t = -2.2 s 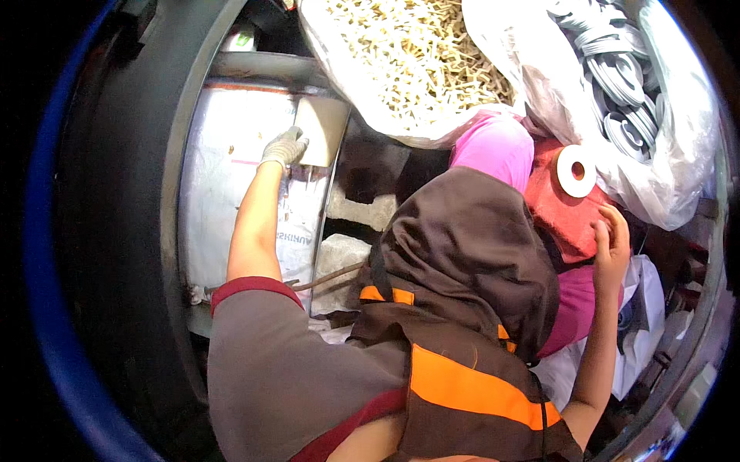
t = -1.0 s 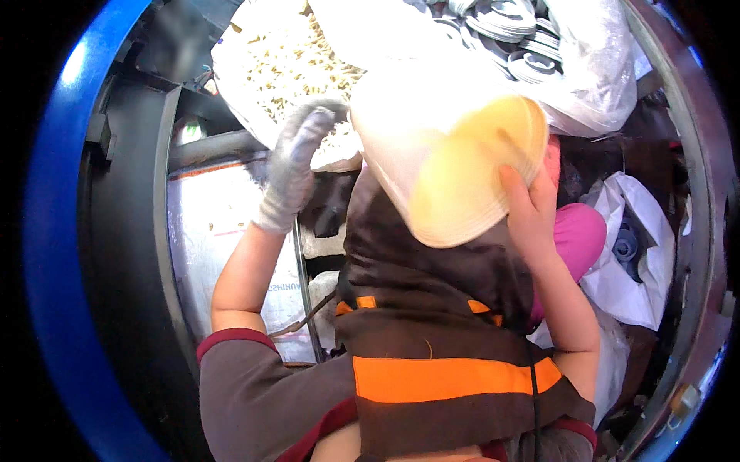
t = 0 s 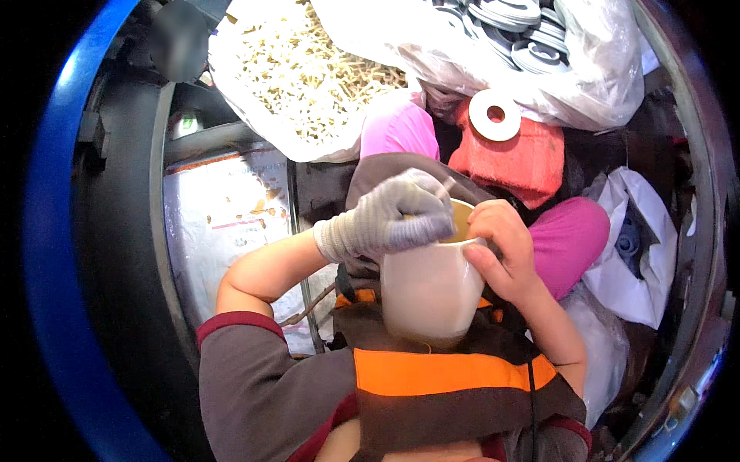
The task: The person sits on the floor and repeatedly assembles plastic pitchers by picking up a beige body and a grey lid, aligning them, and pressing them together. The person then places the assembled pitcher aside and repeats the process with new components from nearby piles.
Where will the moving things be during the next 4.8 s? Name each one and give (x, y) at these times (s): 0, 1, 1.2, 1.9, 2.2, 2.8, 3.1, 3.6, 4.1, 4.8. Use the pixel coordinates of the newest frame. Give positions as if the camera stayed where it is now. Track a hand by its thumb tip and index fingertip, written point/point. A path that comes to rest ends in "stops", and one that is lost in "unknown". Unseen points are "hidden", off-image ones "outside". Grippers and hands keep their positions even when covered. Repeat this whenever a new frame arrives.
beige pitcher body: (430, 281) (463, 260) (464, 259) (477, 270) (452, 272) (459, 267) (461, 276) (461, 288) (471, 287) (508, 282)
grey pitcher top with handle: hidden hidden hidden (606, 244) (486, 197) (506, 185) (506, 196) (500, 216) (501, 216) (555, 223)
left hand: (441, 234)/(425, 231) (480, 166)/(501, 195) (490, 166)/(504, 196) (517, 149)/(537, 195) (457, 150)/(489, 168) (456, 144)/(491, 171) (481, 177)/(502, 195) (485, 214)/(498, 197) (493, 219)/(503, 202) (510, 125)/(504, 86)
right hand: (468, 248)/(473, 237) (526, 385)/(534, 383) (530, 400)/(541, 399) (611, 303)/(616, 292) (548, 268)/(547, 212) (554, 204)/(548, 189) (549, 218)/(547, 200) (543, 227)/(534, 230) (539, 226)/(530, 247) (593, 246)/(579, 265)

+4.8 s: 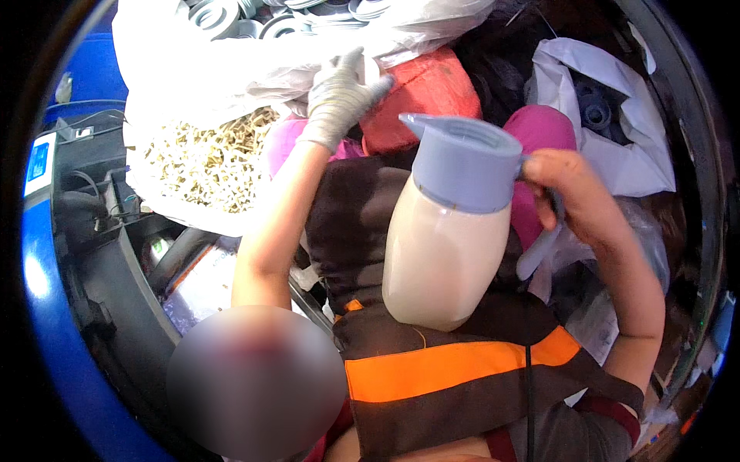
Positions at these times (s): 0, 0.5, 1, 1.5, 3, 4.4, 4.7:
beige pitcher body: (444, 256) (407, 110) (419, 106) (418, 109) (263, 124) (357, 164) (349, 154)
grey pitcher top with handle: (466, 162) (417, 71) (401, 48) (412, 64) (216, 192) (248, 201) (245, 197)
grey round pitcher base: hidden hidden hidden hidden (368, 57) (449, 117) (463, 118)
white ring-shaped tapping block: (368, 72) outside (406, 0) (413, 1) hidden hidden (359, 72)
left hand: (386, 82)/(358, 51) (429, 15)/outside unknown
right hand: (528, 161)/(525, 190) (448, 74)/(446, 43) (477, 98)/(494, 75) (479, 89)/(487, 73) (380, 53)/(382, 19) (417, 89)/(391, 101) (473, 80)/(443, 63)

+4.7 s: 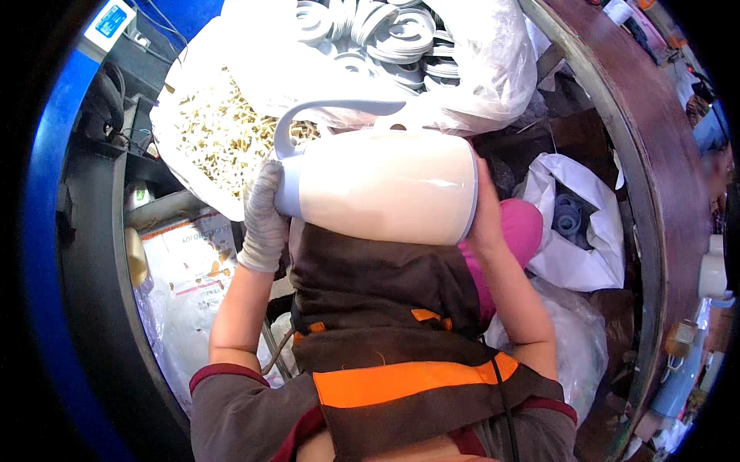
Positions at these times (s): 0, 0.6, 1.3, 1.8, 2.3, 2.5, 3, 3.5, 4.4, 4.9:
beige pitcher body: (135, 256) (135, 256) (194, 235) (182, 211) (234, 259) (320, 291) (360, 275) (388, 259) (492, 296) (430, 291)
left hand: (273, 163)/(297, 148) (317, 172)/(316, 162) (227, 232)/(226, 232) (167, 223)/(169, 240) (275, 184)/(294, 168) (364, 254)/(363, 245) (318, 151)/(321, 189) (266, 129)/(265, 113) (424, 233)/(427, 230) (419, 226)/(425, 230)

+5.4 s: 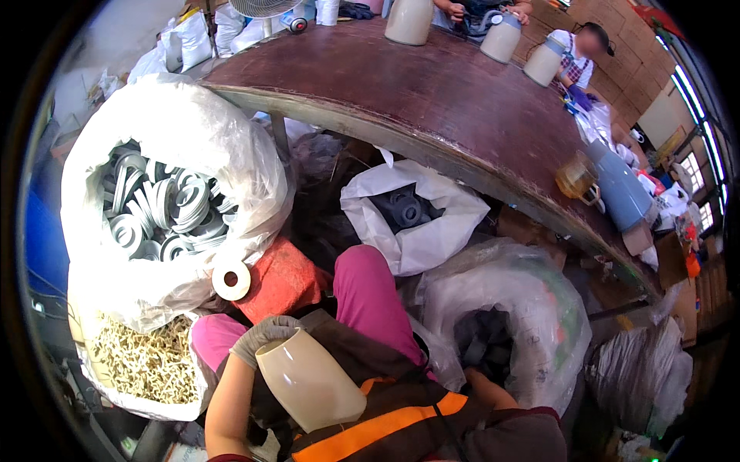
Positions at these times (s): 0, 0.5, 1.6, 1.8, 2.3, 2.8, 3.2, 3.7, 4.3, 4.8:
white ring-shaped tapping block: (231, 280) (231, 280) (231, 280) (231, 280) (231, 280) (231, 280) (211, 263) (237, 248) (253, 261) (238, 256)
beige pitcher body: (310, 380) (310, 383) (311, 387) (312, 386) (316, 394) (318, 387) (266, 285) (269, 295) (280, 300) (303, 322)
grey pitcher top with handle: hidden hidden (277, 316) (279, 319) (281, 339) (296, 331) (269, 234) (264, 266) (279, 264) (289, 250)
left hand: (297, 330)/(304, 332) (289, 337)/(299, 334) (246, 333)/(270, 324) (239, 332)/(267, 320) (262, 354)/(281, 331) (250, 305)/(240, 283) (227, 263)/(198, 243) (253, 265)/(237, 214) (249, 265)/(236, 227) (242, 256)/(232, 249)
right hand: (462, 367)/(469, 367) (439, 316)/(450, 300) (315, 294)/(304, 291) (313, 299)/(303, 294) (310, 314)/(303, 307) (318, 305)/(341, 318) (305, 239)/(308, 243) (290, 272)/(287, 251) (299, 269)/(300, 251) (321, 251)/(321, 251)

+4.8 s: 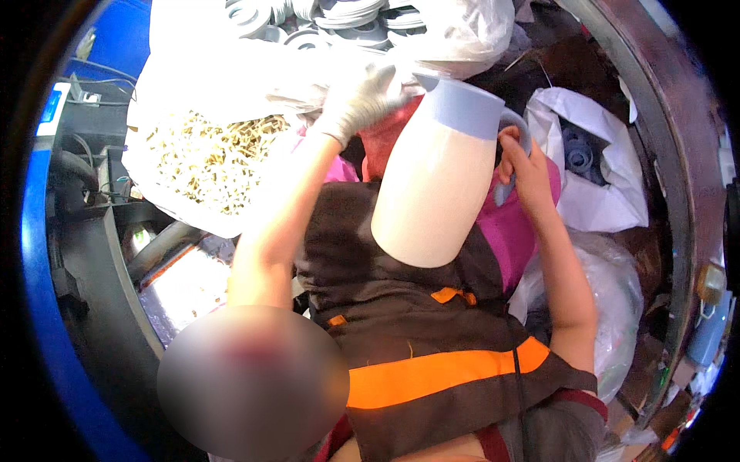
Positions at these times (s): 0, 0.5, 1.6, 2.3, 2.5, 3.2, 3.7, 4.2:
white ring-shaped tapping block: (399, 79) hidden (366, 115) stops
beige pitcher body: (431, 193) (407, 176) (374, 54) (401, 61) (390, 68) (398, 91) (403, 101) (404, 98)
grey pitcher top with handle: (466, 109) (377, 111) (305, 95) (319, 95) (305, 92) stops
grey round pitcher base: hidden hidden outside (485, 15) (467, 32) (515, 103) (495, 112) (494, 100)
left hand: (402, 82)/(391, 68) (385, 110)/(385, 114) (286, 76)/(309, 65) (297, 74)/(321, 65) (302, 70)/(330, 62) (276, 78)/(300, 72) (290, 74)/(308, 68) (291, 69)/(310, 67)
right hand: (506, 135)/(501, 135) (438, 59)/(436, 71) outside (483, 39)/outside (464, 56)/outside (494, 101)/(495, 79) (478, 125)/(492, 72) (484, 123)/(494, 64)

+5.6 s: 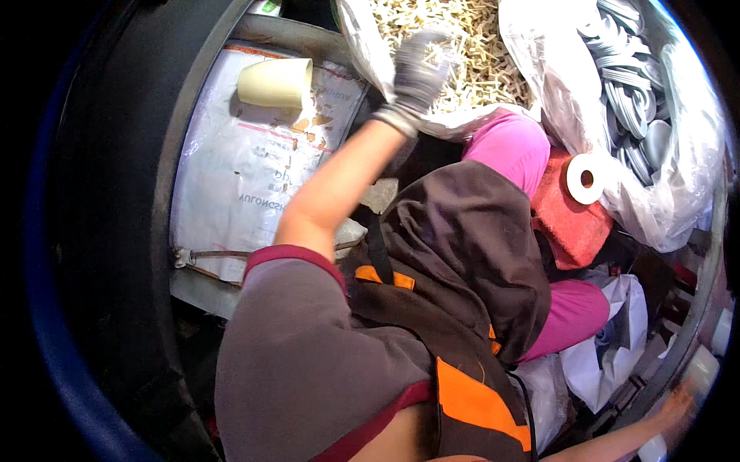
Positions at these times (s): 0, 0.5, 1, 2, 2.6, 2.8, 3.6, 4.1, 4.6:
beige pitcher body: (275, 83) (301, 84) (625, 186) (540, 309) (530, 314) (553, 303) (546, 293) (545, 303) (555, 306)
left hand: (448, 51)/(447, 36) (274, 78)/(274, 69) (530, 69)/(558, 53) (582, 237)/(550, 238) outside (561, 72)/(564, 45) (564, 190)/(557, 208) (565, 218)/(567, 228) (570, 224)/(570, 236)

